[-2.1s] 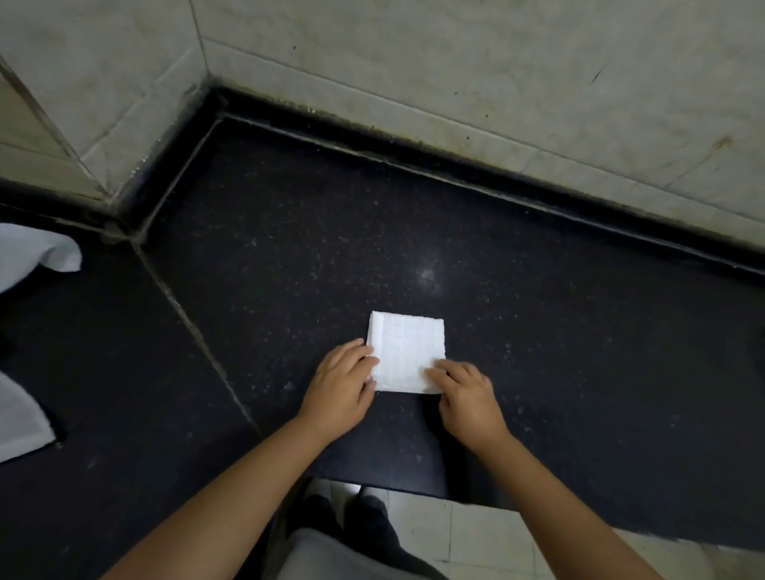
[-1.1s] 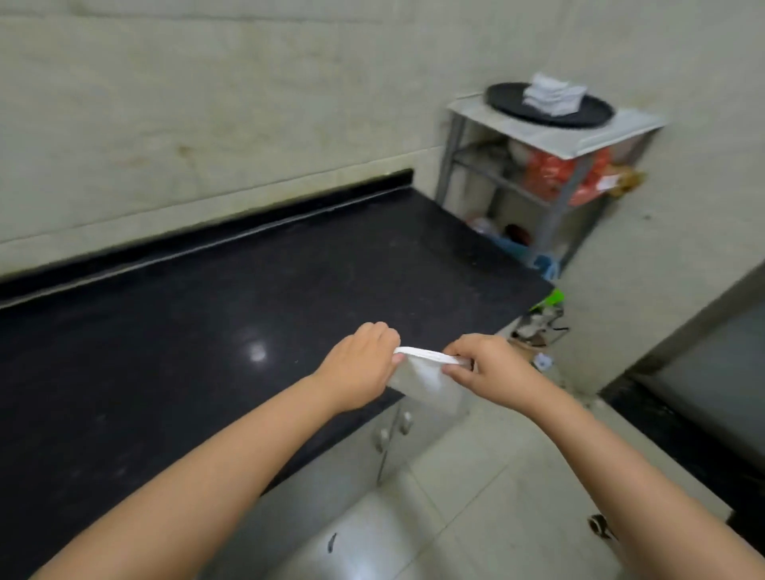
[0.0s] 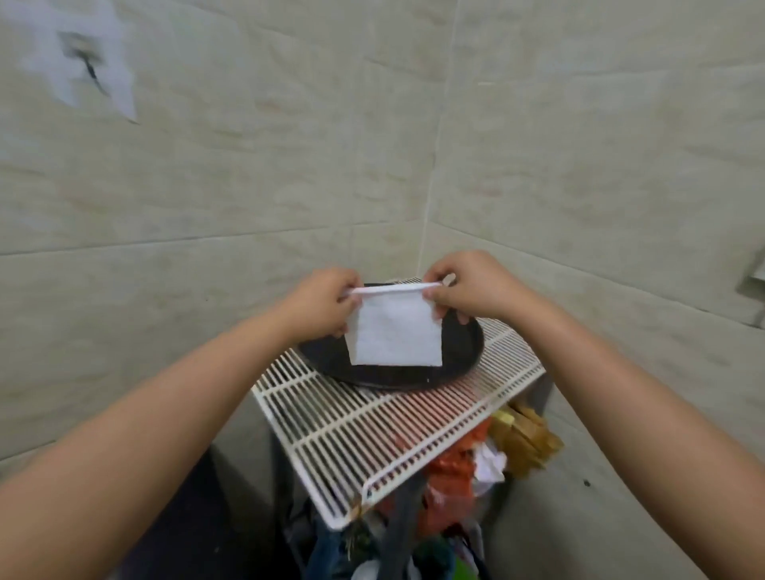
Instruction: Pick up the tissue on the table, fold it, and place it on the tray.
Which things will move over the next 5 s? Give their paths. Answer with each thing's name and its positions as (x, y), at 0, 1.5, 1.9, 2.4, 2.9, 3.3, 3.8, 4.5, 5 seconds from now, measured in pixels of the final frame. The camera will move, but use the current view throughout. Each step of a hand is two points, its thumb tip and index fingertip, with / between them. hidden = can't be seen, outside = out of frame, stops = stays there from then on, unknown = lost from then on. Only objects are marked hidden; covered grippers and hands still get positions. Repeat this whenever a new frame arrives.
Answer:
white cloth tissue: (396, 325) (434, 309) hidden hidden hidden hidden hidden hidden hidden
left hand: (356, 291)/(359, 299) (181, 420)/(142, 403) unknown
right hand: (429, 289)/(424, 294) (277, 360)/(253, 349) unknown

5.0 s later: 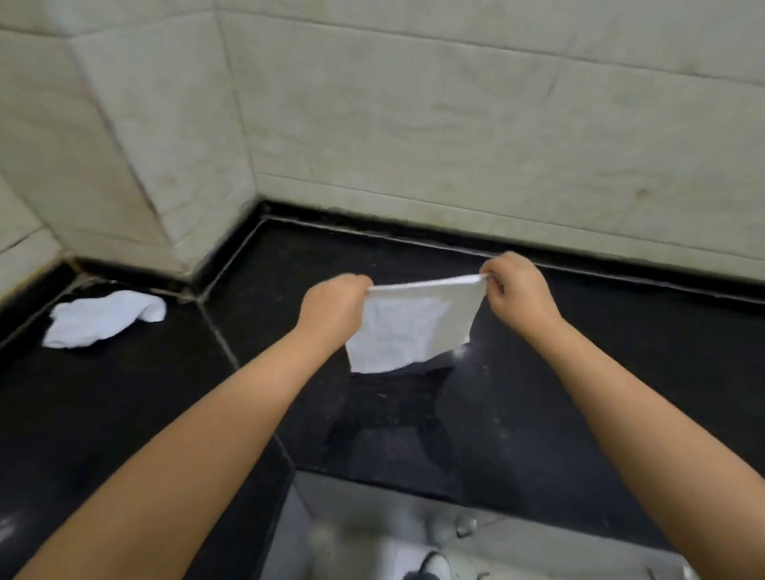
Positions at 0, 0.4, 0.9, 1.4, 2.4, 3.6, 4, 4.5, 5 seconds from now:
white cloth tissue: (410, 323) (488, 366) (481, 386) (476, 387) (491, 368) (453, 358) (450, 360) (532, 397) outside
left hand: (356, 291)/(362, 292) (422, 384)/(422, 393) (423, 350)/(420, 354) (419, 349)/(416, 350) (454, 363)/(443, 332) (357, 366)/(344, 342) (421, 385)/(418, 377) (496, 415)/(497, 421) outside
right hand: (494, 276)/(484, 278) (561, 411)/(551, 416) (541, 371)/(532, 375) (530, 365)/(519, 363) (544, 393)/(559, 397) (422, 405)/(422, 392) (481, 429)/(466, 403) (556, 415)/(539, 411) outside

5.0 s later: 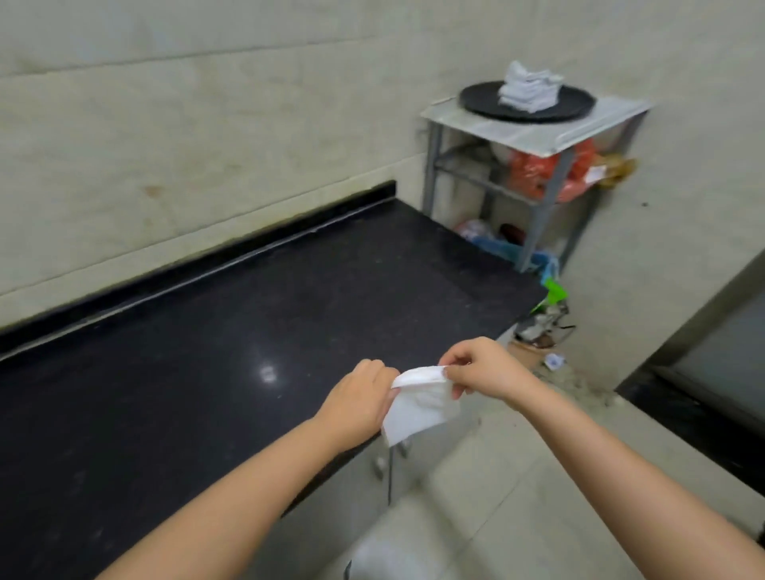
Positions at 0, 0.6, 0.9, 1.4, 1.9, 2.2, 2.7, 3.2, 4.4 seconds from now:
white cloth tissue: (420, 403) (545, 160) (560, 88) (545, 20) (535, 72) (538, 63) hidden hidden hidden
left hand: (403, 387)/(394, 382) (524, 151)/(522, 150) (542, 69)/(540, 72) (531, 20)/(529, 16) (538, 80)/(530, 76) (524, 81)/(509, 73) (525, 127)/(494, 118) outside unknown
right hand: (448, 371)/(438, 377) (570, 141)/(564, 141) (585, 65)/(575, 63) (561, 25)/(553, 26) (551, 84)/(551, 89) (548, 70)/(534, 66) (525, 96)/(482, 82) outside unknown

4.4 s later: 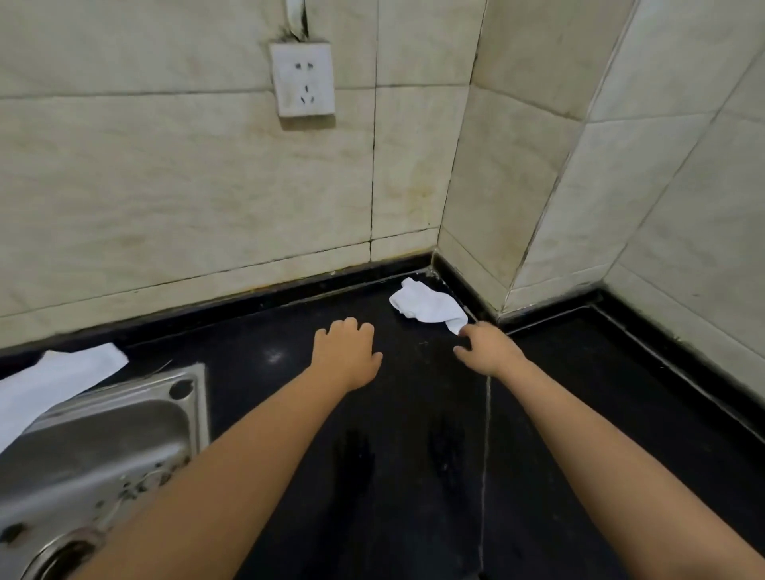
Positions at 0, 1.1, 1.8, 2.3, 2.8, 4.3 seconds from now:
white cloth tissue: (428, 304) (577, 509) outside outside outside outside
left hand: (381, 347)/(366, 325) (570, 497)/(574, 475) outside outside outside outside
right hand: (454, 347)/(461, 335) outside outside outside outside outside

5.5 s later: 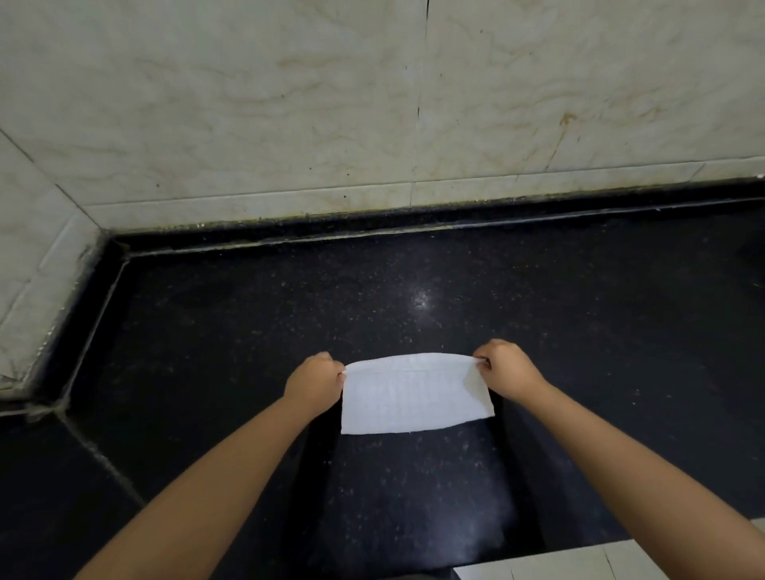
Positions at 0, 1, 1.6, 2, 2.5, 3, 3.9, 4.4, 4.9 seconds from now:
white cloth tissue: (415, 393) (412, 324) (415, 401) (414, 400) (386, 406) (361, 402) (390, 429) outside outside
left hand: (339, 367)/(336, 375) (331, 347)/(335, 351) (357, 391)/(351, 363) (368, 401)/(348, 366) (341, 399)/(326, 364) (278, 453)/(273, 443) (370, 463)/(373, 447) outside outside
right hand: (486, 359)/(475, 362) (496, 339)/(493, 340) (480, 415)/(501, 410) (479, 420)/(482, 423) (437, 388)/(438, 396) (352, 427)/(352, 441) (416, 456)/(411, 456) outside outside

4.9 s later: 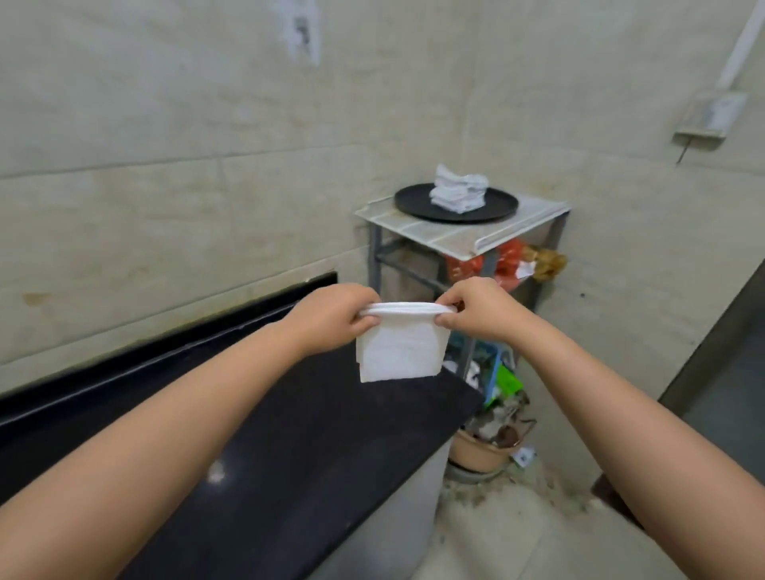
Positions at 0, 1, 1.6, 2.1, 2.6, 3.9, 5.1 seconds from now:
white cloth tissue: (402, 341) (487, 146) (496, 155) (509, 160) hidden hidden hidden
left hand: (377, 313)/(371, 314) (456, 162)/(451, 159) (465, 184)/(453, 171) (402, 210)/(373, 210) unknown
right hand: (437, 314)/(434, 317) (476, 161)/(466, 160) (480, 184)/(467, 183) (421, 186)/(395, 173) unknown

